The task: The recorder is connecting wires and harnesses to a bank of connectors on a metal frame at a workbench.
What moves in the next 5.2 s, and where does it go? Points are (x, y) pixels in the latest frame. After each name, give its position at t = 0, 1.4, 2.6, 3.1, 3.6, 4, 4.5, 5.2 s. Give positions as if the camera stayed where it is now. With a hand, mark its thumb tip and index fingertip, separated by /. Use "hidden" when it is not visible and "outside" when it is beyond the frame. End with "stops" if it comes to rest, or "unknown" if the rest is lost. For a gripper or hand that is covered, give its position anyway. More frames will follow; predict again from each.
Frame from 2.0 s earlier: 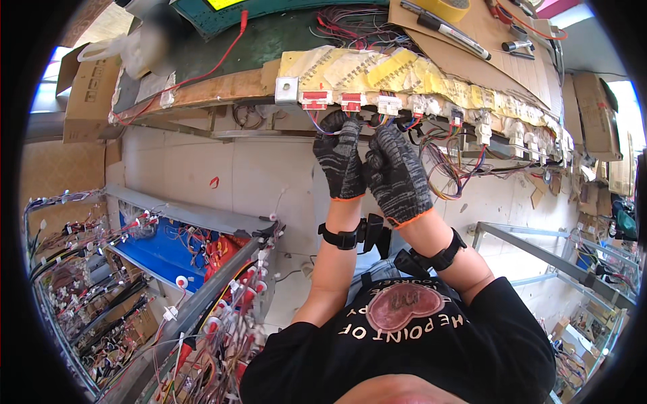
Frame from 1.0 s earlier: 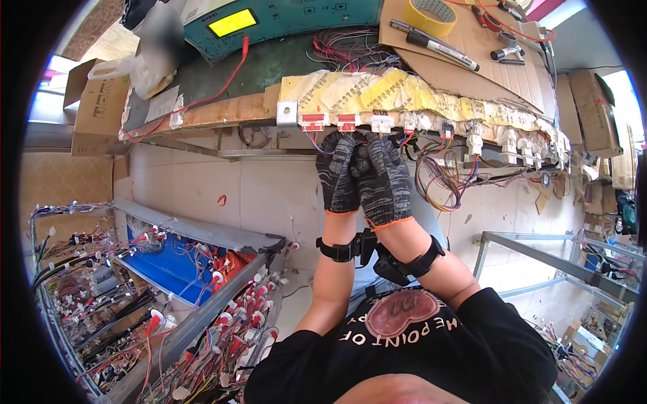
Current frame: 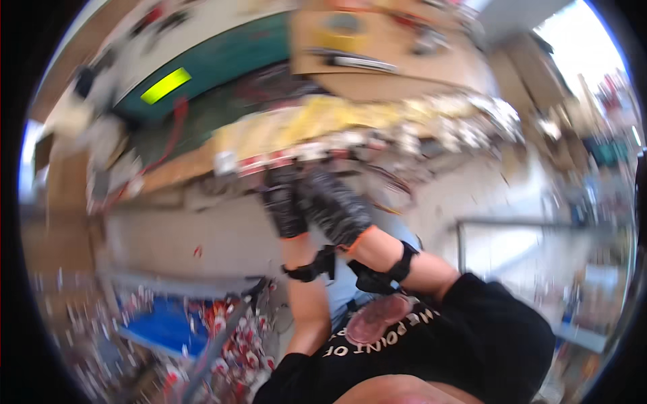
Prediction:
multicolored wire harness: (390, 190) (388, 189) (386, 187) (378, 192) (411, 187) (411, 201) (423, 185) (417, 181)
left hand: (292, 182)/(280, 164) (268, 173)/(267, 162) (285, 176)/(285, 166) (284, 171)/(281, 163) (298, 211)/(286, 201) (500, 158)/(512, 138) (479, 117)/(495, 109) (487, 124)/(493, 114)
right hand: (306, 197)/(303, 188) (488, 142)/(487, 135) (324, 203)/(318, 191) (308, 176)/(306, 173) (370, 191)/(369, 181) (471, 152)/(480, 147) (479, 149)/(475, 145) (479, 141)/(473, 143)

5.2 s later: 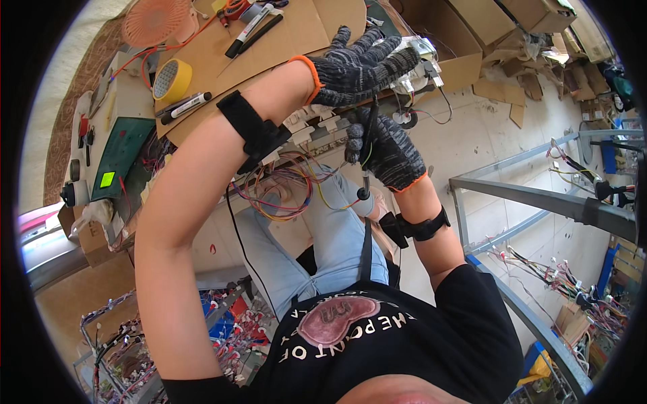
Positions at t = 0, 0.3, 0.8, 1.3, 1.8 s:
multicolored wire harness: (280, 190) (280, 192) (277, 200) (313, 189) (278, 185)
left hand: (371, 82)/(394, 60) (381, 82)/(399, 57) (404, 95)/(423, 72) (414, 97)/(419, 56) (211, 256)/(186, 230)
right hand: (364, 112)/(354, 118) (370, 114)/(359, 119) (371, 108)/(360, 108) (402, 141)/(398, 121) (269, 233)/(268, 224)

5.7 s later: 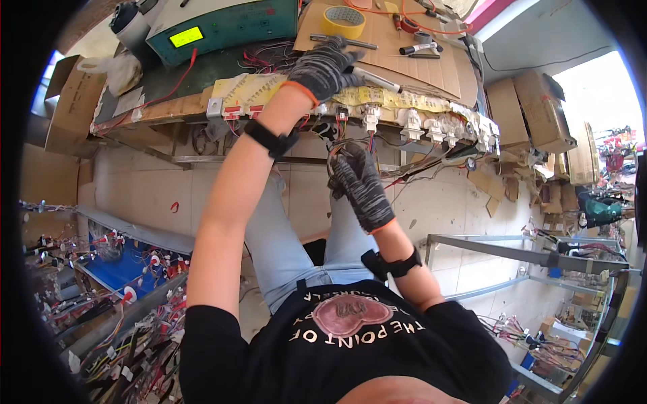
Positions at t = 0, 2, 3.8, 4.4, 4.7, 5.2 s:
multicolored wire harness: (346, 154) (355, 298) hidden hidden hidden hidden
left hand: (355, 61)/(360, 48) (321, 312)/(321, 303) (495, 219)/(516, 182) unknown
right hand: (351, 148)/(344, 142) (483, 189)/(481, 174) (481, 204)/(488, 184) (349, 210)/(340, 194) (354, 199)/(348, 185) (367, 191)/(363, 180)

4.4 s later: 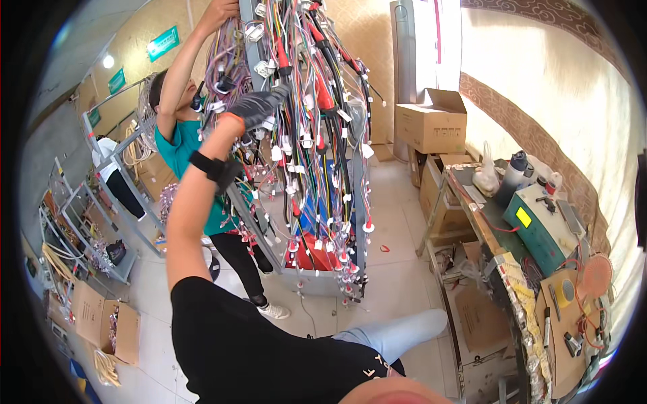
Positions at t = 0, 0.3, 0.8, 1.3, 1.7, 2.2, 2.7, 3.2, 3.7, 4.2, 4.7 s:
bundle of wire harnesses: (308, 131) (310, 134) (409, 136) (450, 213) stops
multicolored wire harness with black plug: hidden hidden hidden hidden hidden hidden hidden (384, 183) (411, 214) (375, 259) (433, 287)
left hand: (267, 87)/(252, 84) (303, 86)/(283, 84) (402, 43)/(406, 46) (296, 111)/(297, 89) (305, 127)/(324, 106) (191, 233)/(194, 225) (345, 155)/(345, 151) (372, 182)/(382, 167) (322, 235)/(338, 227) (351, 303)/(361, 294) (398, 320)/(415, 310)
right hand: (450, 367)/(460, 357) (453, 370)/(463, 362) (457, 380)/(464, 374) (452, 397)/(457, 393) (455, 390)/(458, 387) (462, 380)/(464, 377) (462, 380)/(467, 375) (456, 366)/(460, 362) (426, 355)/(428, 347) (386, 326)/(379, 299) (477, 285)/(464, 266)

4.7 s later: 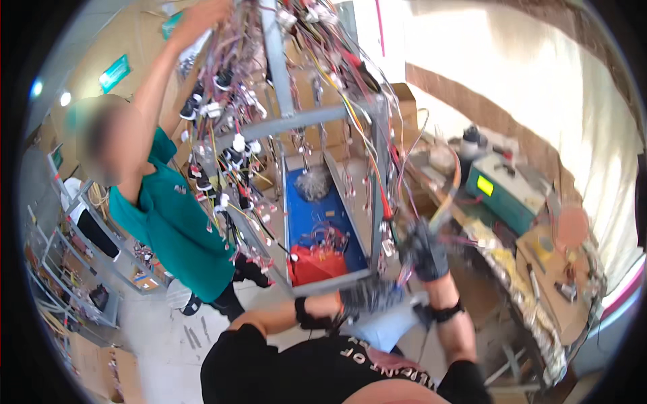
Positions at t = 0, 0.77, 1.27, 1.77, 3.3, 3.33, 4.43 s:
multicolored wire harness with black plug: (409, 265) (435, 341) (450, 380) (428, 398) (424, 358) (425, 357) (429, 358)
left hand: (384, 305)/(398, 292) (373, 351)/(387, 344) (396, 369)/(397, 363) (391, 350)/(406, 335) (372, 264)/(386, 258) (379, 270)/(391, 258) (354, 288)/(349, 294)
right hand: (449, 251)/(432, 237) (478, 321)/(474, 324) (506, 396)/(504, 384) outside (463, 324)/(464, 315) (458, 320)/(456, 312) (458, 290)/(456, 290)

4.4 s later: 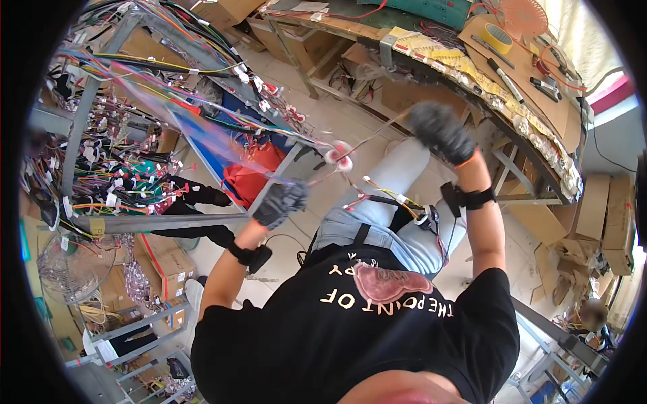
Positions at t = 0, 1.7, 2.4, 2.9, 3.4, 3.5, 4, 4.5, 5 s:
multicolored wire harness with black plug: (430, 217) (441, 230) (436, 224) (436, 229) (437, 226) (438, 226) (434, 222) (437, 236) (432, 191)
left hand: (296, 183)/(296, 192) (190, 167)/(188, 175) (349, 110)/(357, 113) (304, 192)/(300, 188) (327, 218)/(309, 203) (350, 219)/(346, 200) (353, 172)/(361, 167) (424, 241)/(442, 219) (369, 141)/(375, 110)
right hand: (419, 121)/(416, 122) (485, 169)/(482, 165) (522, 219)/(516, 219) (467, 232)/(488, 215) (397, 226)/(396, 223) (402, 228)/(398, 223) (410, 235)/(408, 236) (434, 258)/(460, 237) (461, 275)/(476, 260)

